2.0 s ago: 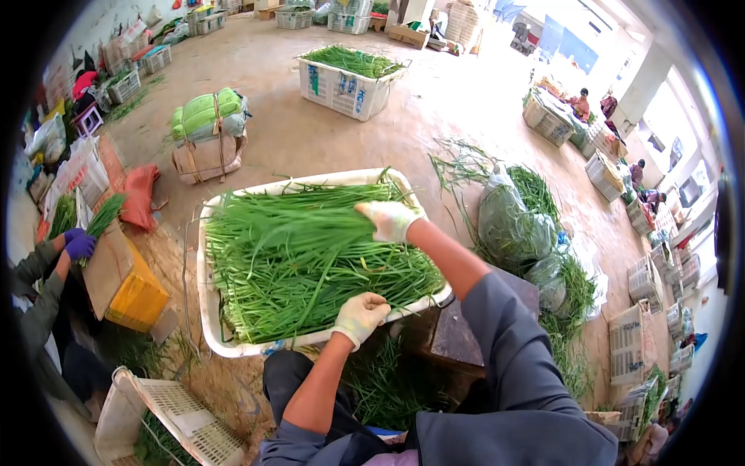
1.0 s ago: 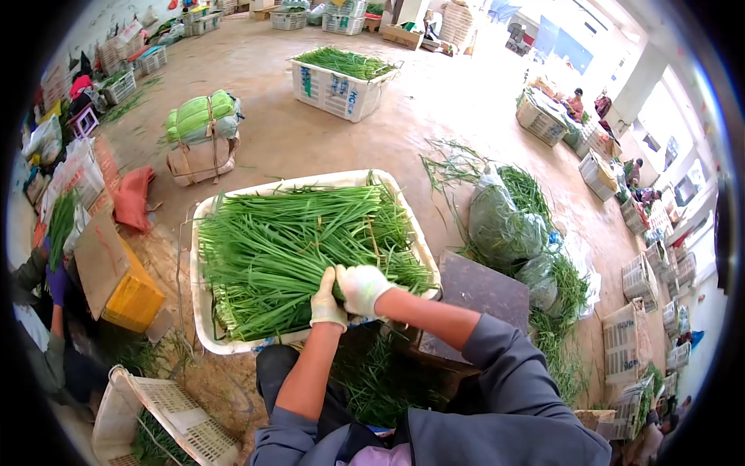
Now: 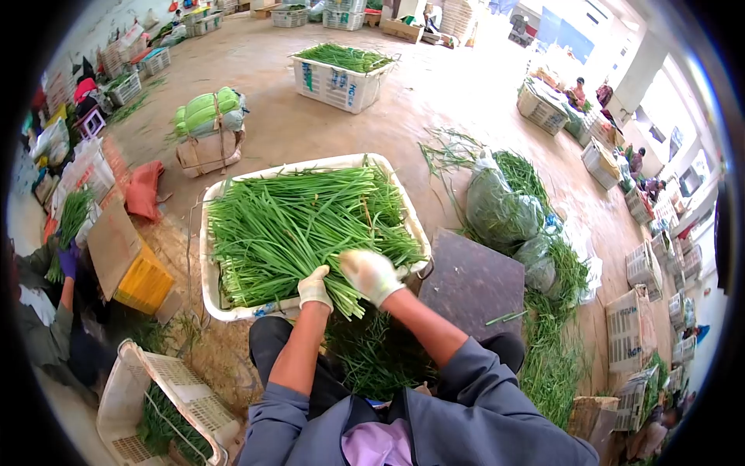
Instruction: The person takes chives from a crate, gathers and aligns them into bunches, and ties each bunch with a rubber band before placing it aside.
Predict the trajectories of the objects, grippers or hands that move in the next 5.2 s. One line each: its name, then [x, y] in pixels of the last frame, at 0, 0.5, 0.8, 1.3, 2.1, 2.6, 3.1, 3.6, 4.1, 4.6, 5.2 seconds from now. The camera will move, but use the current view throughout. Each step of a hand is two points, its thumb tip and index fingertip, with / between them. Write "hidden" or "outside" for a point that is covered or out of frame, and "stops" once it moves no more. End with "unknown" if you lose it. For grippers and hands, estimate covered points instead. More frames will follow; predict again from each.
bunch of green chives: [300, 256] [301, 253] [301, 253] [306, 253] [435, 200] [425, 278] [400, 296] [401, 297] [417, 280] [400, 293] [350, 255]
yellow-green bunch tie: hidden hidden [326, 243] [332, 247] [459, 236] [447, 310] [437, 351] [458, 319] hidden hidden hidden
left hand: [325, 264]/[323, 265] [319, 257]/[323, 256] [323, 259]/[324, 254] [328, 267]/[326, 257] [318, 242]/[301, 252] [393, 311]/[421, 310] [429, 293]/[423, 268] [382, 249]/[385, 245] [434, 267]/[431, 260] [398, 244]/[405, 244] [294, 199]/[301, 204]
right hand: [342, 271]/[344, 265] [340, 269]/[343, 246] [341, 266]/[347, 245] [339, 278]/[339, 257] [461, 266]/[453, 256] [445, 338]/[439, 320] [435, 374]/[437, 336] [472, 329]/[464, 335] [459, 338]/[471, 308] [435, 371]/[421, 350] [446, 339]/[443, 339]

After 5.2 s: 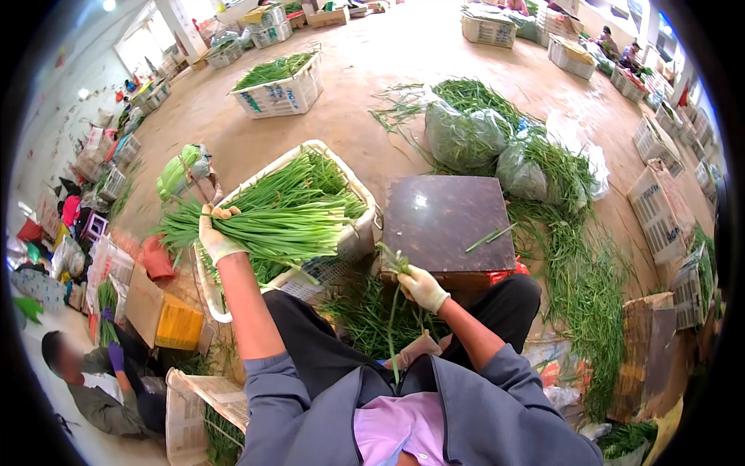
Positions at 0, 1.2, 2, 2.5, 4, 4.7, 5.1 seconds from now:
bunch of green chives: [262, 228] [275, 231] [298, 264] [282, 257] [281, 250] [279, 243] [283, 231]
left hand: [204, 206]/[210, 208] [197, 185]/[216, 173] [270, 237]/[276, 233] [233, 234]/[239, 232] [239, 224]/[243, 221] [225, 225]/[233, 219] [235, 223]/[244, 216]
right hand: [400, 276]/[400, 278] [326, 249]/[324, 244] [337, 259]/[337, 257] [357, 256]/[355, 249] [368, 266]/[362, 259] [370, 263]/[370, 251] [326, 292]/[325, 258]

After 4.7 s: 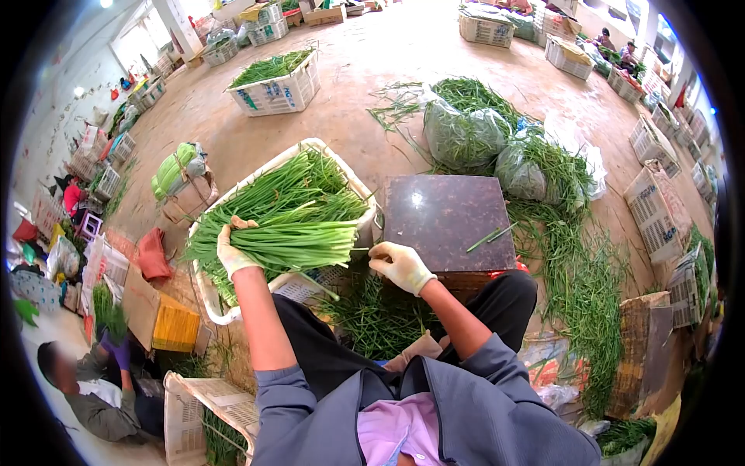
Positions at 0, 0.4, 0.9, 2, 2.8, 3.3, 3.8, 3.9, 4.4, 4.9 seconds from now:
bunch of green chives: [279, 243] [284, 231] [273, 232] [272, 230] [286, 238] [289, 228] [273, 236] [273, 245] [282, 265] [279, 275]
left hand: [224, 225]/[232, 219] [234, 223]/[243, 216] [216, 227]/[225, 221] [218, 232]/[228, 225] [230, 243]/[240, 235] [228, 245]/[237, 233] [218, 249]/[226, 235] [214, 243]/[224, 227] [235, 247]/[240, 214] [231, 255]/[236, 213]
right hand: [374, 263]/[374, 252] [329, 294]/[328, 259] [358, 298]/[364, 296] [372, 269]/[373, 262] [383, 242]/[385, 243] [330, 256]/[327, 254] [390, 276]/[388, 275] [387, 286]/[383, 278] [326, 263]/[329, 250] [348, 272]/[346, 250]

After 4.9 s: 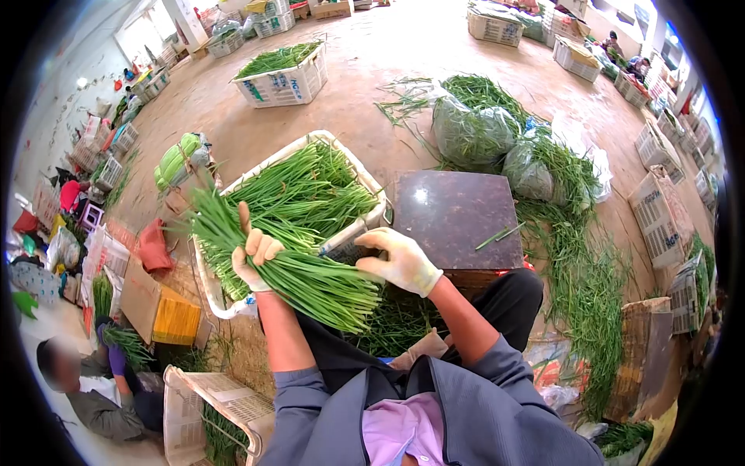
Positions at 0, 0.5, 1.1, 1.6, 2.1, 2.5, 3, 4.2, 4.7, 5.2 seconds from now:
bunch of green chives: [289, 270] [308, 242] [312, 248] [294, 252] [392, 233] [349, 261] [285, 238] [292, 251] [277, 238] [406, 201]
left hand: [239, 248]/[245, 205] [296, 216]/[298, 199] [299, 217]/[296, 205] [276, 218]/[281, 223] [316, 222]/[310, 214] [343, 241]/[351, 226] [281, 220]/[279, 216] [257, 234]/[261, 222] [283, 229]/[283, 213] [440, 222]/[432, 192]
right hand: [361, 268]/[359, 245] [330, 303]/[344, 232] [359, 258]/[357, 252] [378, 284]/[387, 224] [386, 259]/[377, 248] [353, 273]/[346, 276] [345, 285]/[346, 272] [355, 267]/[349, 259] [342, 280]/[348, 231] [419, 244]/[431, 201]

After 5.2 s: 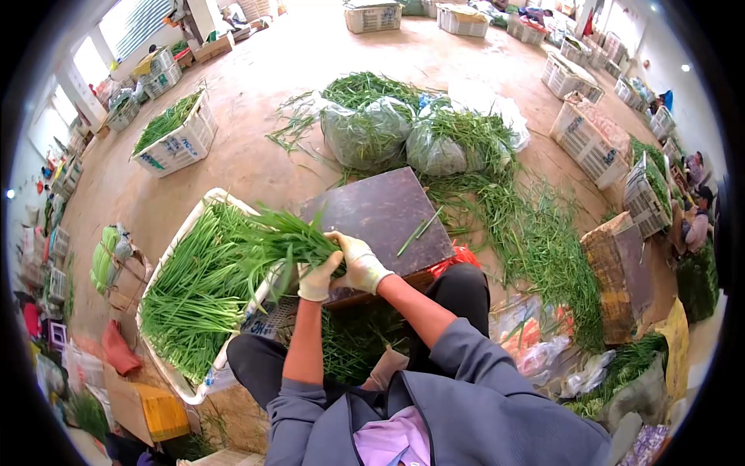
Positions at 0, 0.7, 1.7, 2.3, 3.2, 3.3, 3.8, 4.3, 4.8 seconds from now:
bunch of green chives: [297, 245] [348, 213] [325, 264] [321, 272] [319, 270] [323, 270] [330, 264] [333, 258] [336, 258]
left hand: [337, 254]/[320, 226] [332, 276]/[313, 250] [362, 309]/[361, 302] [355, 308]/[358, 298] [370, 312]/[358, 290] [370, 313]/[364, 298] [368, 311]/[362, 292] [372, 311]/[363, 290] [376, 312]/[366, 292]
right hand: [328, 281]/[324, 234] [333, 246]/[329, 237] [348, 293]/[352, 287] [346, 297]/[349, 289] [351, 294]/[354, 291] [350, 299]/[353, 296] [347, 299]/[356, 292] [345, 297]/[355, 288] [343, 288]/[346, 273]

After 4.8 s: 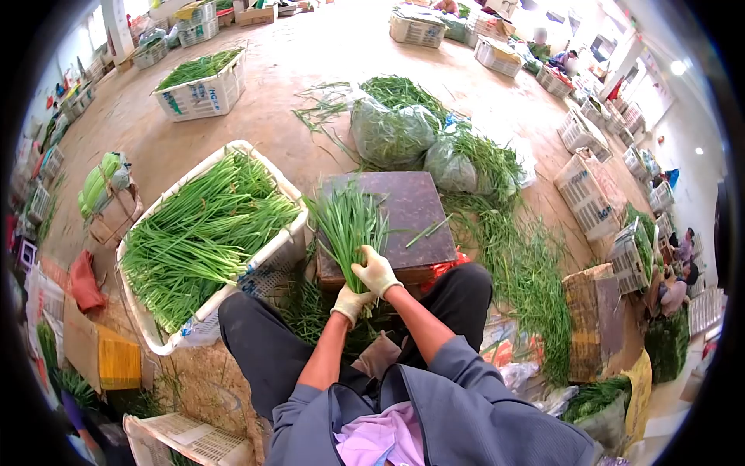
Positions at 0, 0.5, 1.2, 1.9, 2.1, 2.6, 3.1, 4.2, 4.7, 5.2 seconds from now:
bunch of green chives: [353, 233] [347, 241] [350, 241] [344, 245] [348, 245] [351, 245] [349, 246] [342, 243] [346, 228] [357, 214]
single chive stalk: hidden hidden [366, 316] [374, 260] [393, 249] [385, 254] hidden hidden hidden hidden
left hand: [379, 293]/[370, 274] [368, 287]/[371, 276] [364, 282]/[368, 283] [348, 281]/[361, 279] [353, 281]/[370, 281] [353, 282]/[370, 277] [351, 282]/[363, 276] [347, 280]/[367, 274] [350, 283]/[359, 267] [369, 282]/[376, 270]
right hand: [354, 263]/[359, 250] [364, 260]/[365, 261] [378, 313]/[374, 309] [371, 283]/[373, 281] [379, 279]/[379, 278] [385, 275]/[386, 274] [363, 295]/[372, 288] [445, 271]/[445, 265] [388, 262]/[389, 254] [421, 226]/[427, 225]

